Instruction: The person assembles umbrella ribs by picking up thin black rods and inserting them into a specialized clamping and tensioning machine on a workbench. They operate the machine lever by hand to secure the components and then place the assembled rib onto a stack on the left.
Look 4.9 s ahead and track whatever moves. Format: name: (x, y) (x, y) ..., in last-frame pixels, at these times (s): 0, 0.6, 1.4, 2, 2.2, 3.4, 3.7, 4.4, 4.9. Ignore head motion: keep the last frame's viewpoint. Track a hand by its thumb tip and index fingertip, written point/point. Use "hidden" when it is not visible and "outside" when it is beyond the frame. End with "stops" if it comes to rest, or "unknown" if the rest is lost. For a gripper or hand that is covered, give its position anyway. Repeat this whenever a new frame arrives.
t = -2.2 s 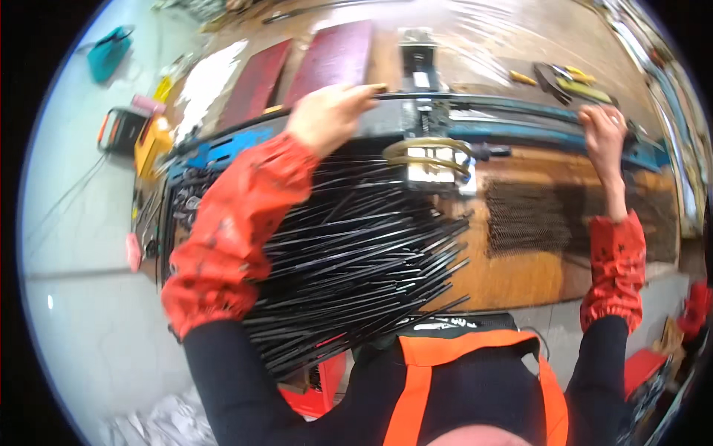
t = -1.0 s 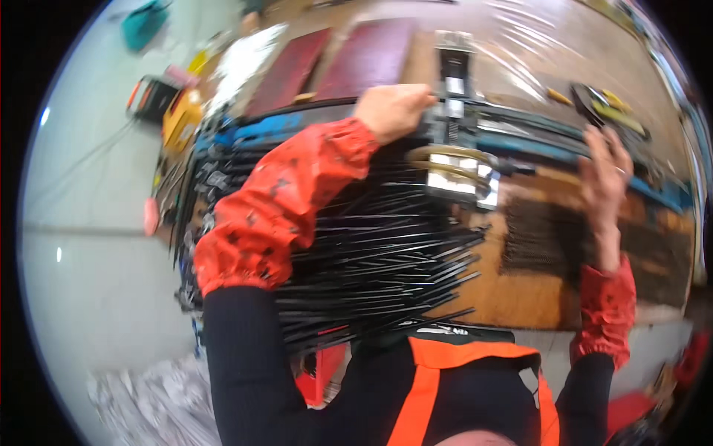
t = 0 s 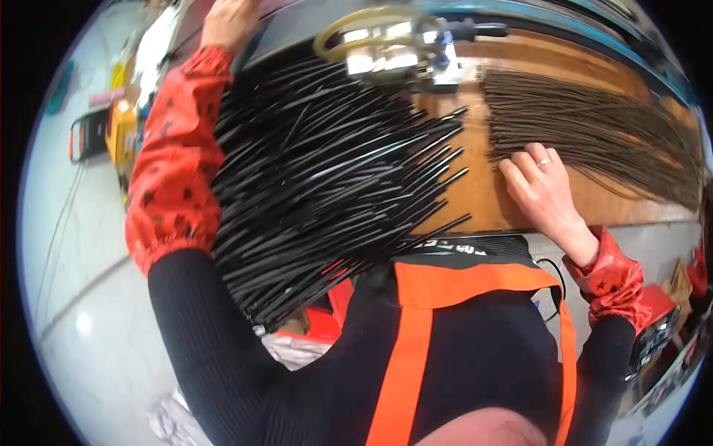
black umbrella shaft: hidden hidden hidden (285, 259) (297, 244) (378, 163) (503, 2) (526, 27) (513, 30)
long thin coil spring: hidden hidden hidden hidden hidden (634, 160) (666, 154) (668, 155) (661, 157)
left hand: outside (340, 169)/(330, 161) (342, 253)/(328, 248) (348, 234)/(355, 214) (363, 219)/(373, 196) (469, 151)/(498, 137) (553, 53)/(591, 51) (564, 69)/(594, 70) (557, 73)/(584, 75)
right hand: (514, 181)/(509, 164) (504, 141)/(502, 134) (513, 122)/(513, 121) (511, 150)/(509, 147) (506, 166)/(502, 152) (553, 151)/(578, 115) (622, 100)/(639, 72) (664, 119)/(671, 120) (622, 129)/(630, 107)

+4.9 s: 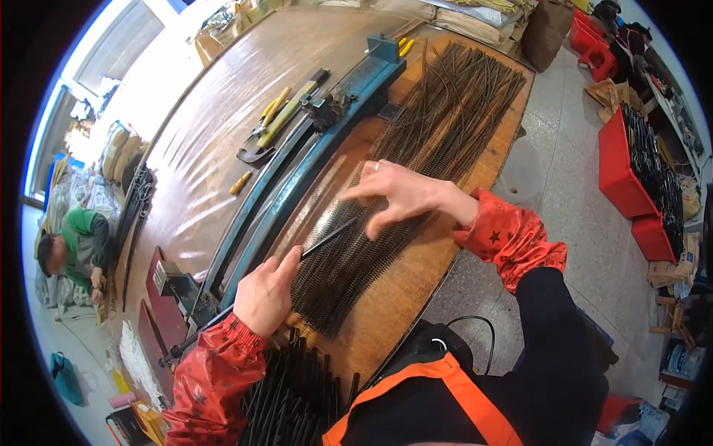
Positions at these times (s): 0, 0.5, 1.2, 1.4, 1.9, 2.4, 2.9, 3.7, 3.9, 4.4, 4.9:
black umbrella shaft: (243, 301) (256, 306) (258, 311) (259, 310) (258, 312) (255, 318) (222, 305) (253, 320) (253, 319) (256, 315) (211, 312)
long thin coil spring: (410, 167) (434, 155) (430, 162) (430, 160) (428, 162) (422, 164) (381, 148) (450, 179) (447, 177) (442, 176) (361, 175)
left hand: (287, 275)/(298, 249) (297, 288)/(311, 259) (303, 292)/(311, 267) (298, 298)/(313, 266) (305, 295)/(313, 270) (298, 298)/(310, 271) (256, 282)/(264, 250) (293, 308)/(307, 283) (293, 308)/(307, 283) (293, 306)/(309, 275) (242, 295)/(244, 263)
right hand: (365, 216)/(350, 195) (442, 70)/(444, 68) (427, 61)/(430, 67) (434, 56)/(432, 60) (433, 56)/(426, 61) (426, 65)/(418, 58) (371, 150)/(373, 160) (441, 69)/(449, 71) (437, 56)/(435, 59) (446, 54)/(452, 43) (326, 218)/(325, 208)

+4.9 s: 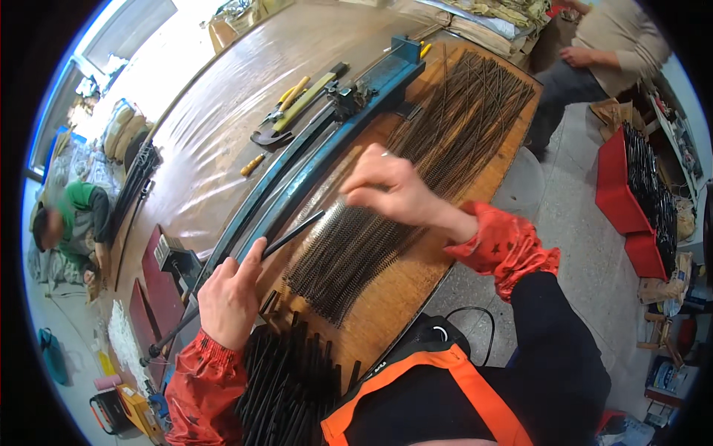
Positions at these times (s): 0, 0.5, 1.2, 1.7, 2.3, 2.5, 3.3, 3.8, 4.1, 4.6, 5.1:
black umbrella shaft: (218, 288) (189, 342) (137, 379) (155, 397) (165, 397) (170, 347) (175, 333) (171, 344) (173, 344) (157, 345) hidden
long thin coil spring: (384, 162) (308, 212) (171, 167) (145, 216) (221, 219) (257, 195) (270, 184) hidden hidden hidden hidden
left hand: (252, 272)/(259, 240) (208, 322)/(214, 292) (133, 344)/(124, 334) (152, 377)/(143, 370) (168, 367)/(162, 358) (190, 316)/(185, 305) (195, 295)/(190, 291) (193, 300)/(190, 299) (190, 300)/(187, 300) (169, 314)/(164, 312) (255, 378)/(247, 373)
right hand: (348, 199)/(347, 190) (294, 236)/(278, 218) (191, 264)/(191, 259) (182, 288)/(182, 279) (264, 169)/(265, 170) (291, 142)/(294, 139) (303, 136)/(304, 132) (277, 262)/(263, 253) (272, 267)/(258, 264) (309, 239)/(296, 239) (302, 290)/(307, 279)

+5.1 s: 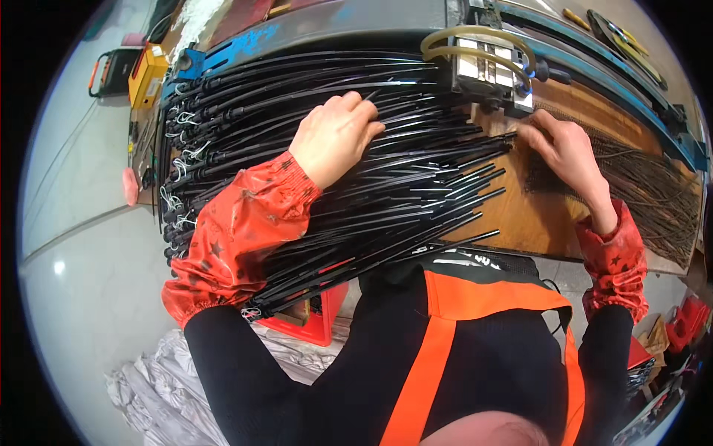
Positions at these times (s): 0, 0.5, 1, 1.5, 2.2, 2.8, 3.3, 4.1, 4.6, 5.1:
black umbrella shaft: (329, 113) (361, 115) (296, 169) hidden hidden hidden hidden outside outside outside
long thin coil spring: hidden hidden hidden (636, 150) (642, 155) outside hidden (580, 50) (573, 45) hidden
left hand: (379, 129)/(372, 115) (373, 131)/(387, 114) (408, 171)/(423, 154) (504, 42)/(557, 45) (499, 32)/(547, 40) outside (248, 10)/outside (430, 2)/outside (429, 5)/outside outside
right hand: (530, 131)/(539, 131) (482, 147)/(482, 138) (498, 160)/(477, 136) (603, 112)/(613, 93) (597, 117)/(606, 97) (587, 72)/(583, 65) outside (642, 87)/(643, 86) (639, 84)/(640, 81) (573, 104)/(577, 86)

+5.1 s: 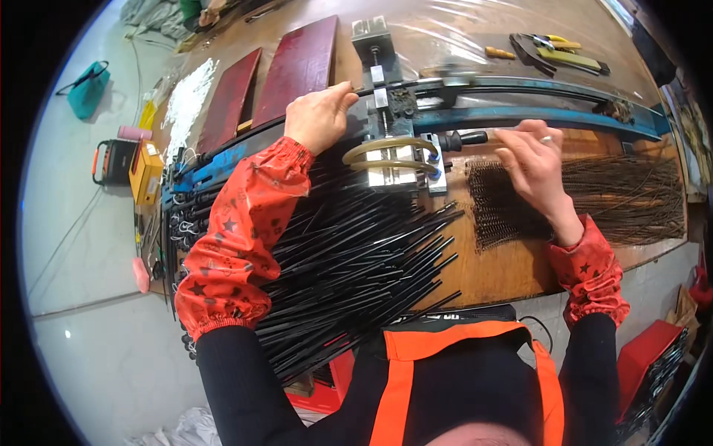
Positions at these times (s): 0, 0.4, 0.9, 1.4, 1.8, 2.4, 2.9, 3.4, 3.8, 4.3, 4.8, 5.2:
black umbrella shaft: (281, 118) (276, 119) (246, 87) hidden hidden hidden hidden (299, 3) stops
black umbrella shaft: hidden hidden hidden hidden hidden (322, 275) (318, 245) (364, 258) (422, 156) (508, 128) (484, 125) (475, 135)
long thin coil spring: hidden hidden hidden hidden hidden hidden hidden (543, 220) (593, 184) (628, 174) (629, 194) (616, 183)
left hand: (353, 97)/(344, 96) (351, 97)/(343, 95) (316, 77)/(321, 70) (411, 232)/(396, 226) (417, 223)/(429, 201) (414, 244)/(410, 202) (451, 239)/(451, 229) (416, 248)/(425, 227) (465, 164)/(506, 142) (546, 154)/(560, 141) (517, 148)/(548, 134) (512, 155)/(530, 144)
right hand: (501, 150)/(499, 131) (473, 142)/(470, 131) (490, 253)/(488, 245) (476, 200)/(482, 196) (480, 195)/(484, 197) (480, 204)/(474, 197) (487, 212)/(486, 209) (471, 243)/(463, 225) (585, 178)/(596, 160) (629, 160)/(633, 151) (663, 191)/(663, 189) (633, 172)/(632, 177)

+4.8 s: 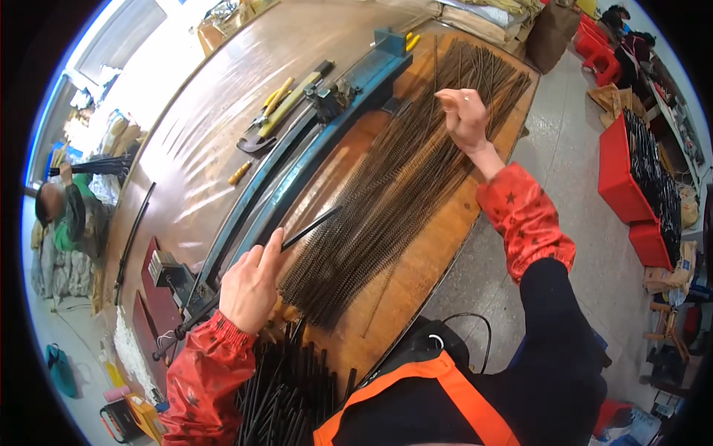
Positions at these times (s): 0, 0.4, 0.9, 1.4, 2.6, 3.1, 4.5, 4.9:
black umbrella shaft: (232, 288) (236, 296) (209, 302) (135, 341) (169, 412) (175, 356) (176, 351) (154, 358)
long thin coil spring: (418, 151) (401, 156) (374, 180) (219, 172) (213, 236) (255, 199) hidden hidden
black machine lever: (234, 304) (234, 304) (234, 304) (234, 304) (234, 304) (234, 304) (258, 274) (269, 258)
left hand: (272, 265)/(279, 231) (276, 272)/(278, 251) (238, 284)/(246, 262) (138, 325)/(130, 309) (169, 380)/(162, 372) (190, 319)/(186, 315) (192, 307)/(188, 308) (177, 342)/(173, 336)
right hand: (444, 101)/(443, 99) (404, 128)/(410, 131) (323, 228)/(316, 215) (305, 201)/(302, 196) (242, 189)/(240, 191) (281, 152)/(283, 147) (267, 281)/(261, 263) (316, 281)/(305, 270)

